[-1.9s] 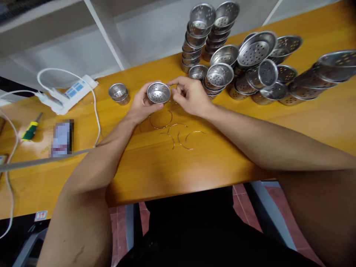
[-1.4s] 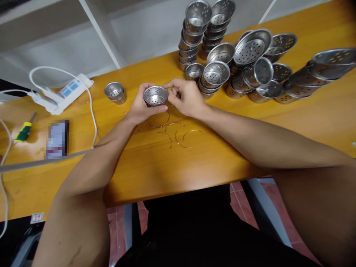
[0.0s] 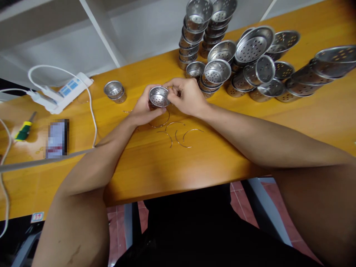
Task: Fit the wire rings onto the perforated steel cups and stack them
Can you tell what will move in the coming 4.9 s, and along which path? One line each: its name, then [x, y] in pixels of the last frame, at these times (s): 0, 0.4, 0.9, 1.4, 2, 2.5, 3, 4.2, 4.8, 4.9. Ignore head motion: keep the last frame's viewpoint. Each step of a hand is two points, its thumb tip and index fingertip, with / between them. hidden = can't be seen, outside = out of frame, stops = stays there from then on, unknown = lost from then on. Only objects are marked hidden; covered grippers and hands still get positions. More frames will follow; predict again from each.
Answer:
thin wire ring: [166, 90] [165, 91] [162, 92] [161, 98] [161, 99] [161, 99] [161, 97] [162, 93] stops
left hand: [162, 116]/[160, 88] [170, 117]/[161, 89] [168, 108]/[160, 93] [165, 113]/[162, 98] [168, 115]/[164, 96] [167, 116]/[164, 98] [167, 114]/[163, 98] [166, 113]/[161, 87] [172, 114]/[164, 90] [172, 115]/[163, 90]
right hand: [161, 95]/[161, 94] [159, 95]/[160, 91] [155, 91]/[161, 93] [159, 100]/[164, 97] [158, 101]/[167, 97] [158, 101]/[168, 96] [155, 101]/[168, 94] [157, 99]/[165, 89] [154, 95]/[168, 91] [154, 95]/[168, 91]

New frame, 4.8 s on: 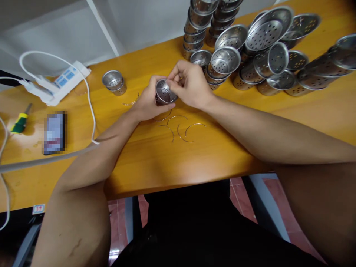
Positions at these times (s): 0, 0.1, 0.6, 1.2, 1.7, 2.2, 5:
perforated steel cup: [166, 92] [166, 92] [166, 93] [164, 90] [155, 82] [157, 84] [202, 54]
left hand: [174, 108]/[166, 81] [174, 108]/[165, 82] [173, 111]/[164, 82] [173, 106]/[163, 80] [166, 95]/[152, 69] [167, 102]/[156, 72] [125, 74]/[125, 73]
right hand: [156, 86]/[170, 82] [156, 86]/[170, 82] [156, 89]/[171, 83] [159, 82]/[167, 82] [164, 89]/[154, 80] [164, 96]/[153, 91] [206, 134]/[203, 126]

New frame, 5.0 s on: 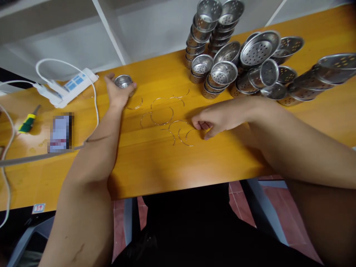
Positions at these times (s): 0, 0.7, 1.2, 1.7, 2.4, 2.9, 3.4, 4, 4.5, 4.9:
perforated steel cup: [123, 82] [126, 81] [127, 82] [124, 82] [125, 81] [122, 75] [162, 91] [162, 93] [167, 96] [163, 93]
thin wire ring: [193, 130] [178, 121] [174, 115] [173, 111] [173, 104] [172, 97] [180, 80] [178, 83] [178, 88] [178, 88]
left hand: [131, 81]/[131, 80] [133, 79]/[119, 69] [136, 79]/[125, 68] [129, 75]/[121, 71] [134, 79]/[127, 79] [137, 76]/[122, 60] [170, 108]/[159, 82] [174, 106]/[163, 84] [170, 117]/[165, 86] unknown
right hand: [206, 139]/[202, 131] [178, 123]/[177, 124] [176, 118]/[175, 119] [178, 112]/[174, 114] [176, 108]/[173, 110] [175, 104]/[172, 101] [178, 85]/[176, 84] [175, 89]/[174, 86] [173, 95]/[174, 93] [173, 94]/[175, 94]

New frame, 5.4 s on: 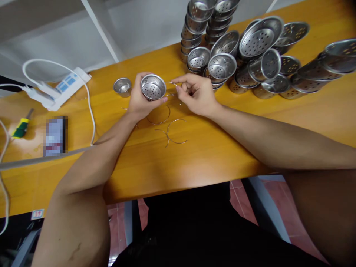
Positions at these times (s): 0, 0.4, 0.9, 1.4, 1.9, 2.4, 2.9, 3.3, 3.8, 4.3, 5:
perforated steel cup: [153, 88] [154, 83] [154, 88] [156, 89] [162, 94] [163, 95] [163, 97] [162, 98] [162, 99] [162, 98] [160, 92]
thin wire ring: [174, 84] [173, 84] [172, 85] [171, 87] [173, 89] [173, 89] [172, 89] [168, 94] [166, 100] [166, 99] hidden
left hand: [167, 102]/[150, 77] [161, 99]/[150, 75] [170, 101]/[155, 77] [166, 100]/[157, 82] [170, 112]/[162, 86] [174, 113]/[164, 87] unknown
right hand: [169, 91]/[170, 86] [170, 92]/[169, 87] [168, 92]/[170, 90] [168, 94]/[168, 89] [165, 95]/[170, 94] [165, 94]/[171, 93] [164, 94]/[169, 92] [162, 96]/[166, 98] [166, 108]/[172, 100] [163, 107]/[171, 99] [164, 106]/[165, 90]

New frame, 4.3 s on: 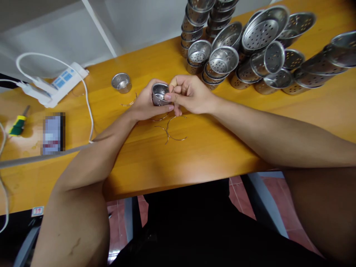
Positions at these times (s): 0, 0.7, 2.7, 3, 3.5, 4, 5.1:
perforated steel cup: [161, 94] [159, 88] [200, 43] stops
perforated steel cup: [121, 83] [121, 83] [121, 83] [121, 83] [125, 81] [128, 77] [131, 77]
thin wire ring: [169, 128] [169, 128] [169, 128] [169, 128] [169, 128] [167, 127] [180, 118]
thin wire ring: [166, 131] [166, 131] [166, 131] [166, 131] [166, 131] [164, 132] [189, 126]
thin wire ring: [158, 111] [158, 111] [158, 111] [158, 111] [158, 111] [158, 111] [173, 112]
left hand: [171, 113]/[166, 89] [172, 105]/[159, 78] [166, 104]/[164, 83] [157, 86]/[148, 67] [139, 79]/[122, 75] [140, 80]/[125, 69] [144, 75]/[131, 71]
right hand: [162, 103]/[171, 95] [163, 102]/[164, 86] [195, 66]/[201, 36] [194, 62]/[203, 33] [192, 111]/[187, 104] [168, 132]/[163, 132] [179, 122]/[175, 120]

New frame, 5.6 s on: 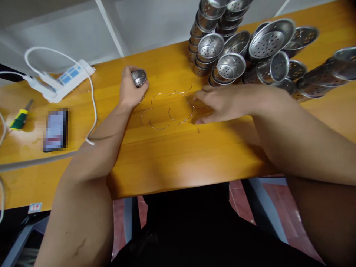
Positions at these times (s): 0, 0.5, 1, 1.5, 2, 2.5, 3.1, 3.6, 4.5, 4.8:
perforated steel cup: [139, 77] [139, 78] [140, 78] [139, 78] [142, 74] [157, 76] [153, 77] [154, 77] [170, 89] [172, 89]
thin wire ring: [192, 113] [181, 113] [185, 112] [183, 113] [177, 91] [176, 88] [174, 92] [174, 91] [178, 80] [177, 80]
left hand: [151, 80]/[137, 71] [151, 78]/[139, 72] [151, 81]/[138, 73] [148, 77]/[136, 71] [154, 81]/[138, 62] [162, 93]/[151, 66] [165, 89]/[152, 65] [157, 96]/[150, 68] [170, 106]/[168, 81] [173, 107]/[170, 81]
right hand: [195, 122]/[194, 108] [185, 117]/[183, 121] [193, 123]/[194, 124] [190, 124]/[190, 122] [175, 101]/[180, 98] [176, 80]/[183, 79] [176, 94]/[172, 94] [178, 93]/[174, 94] [180, 84]/[174, 83] [174, 84]/[172, 84]

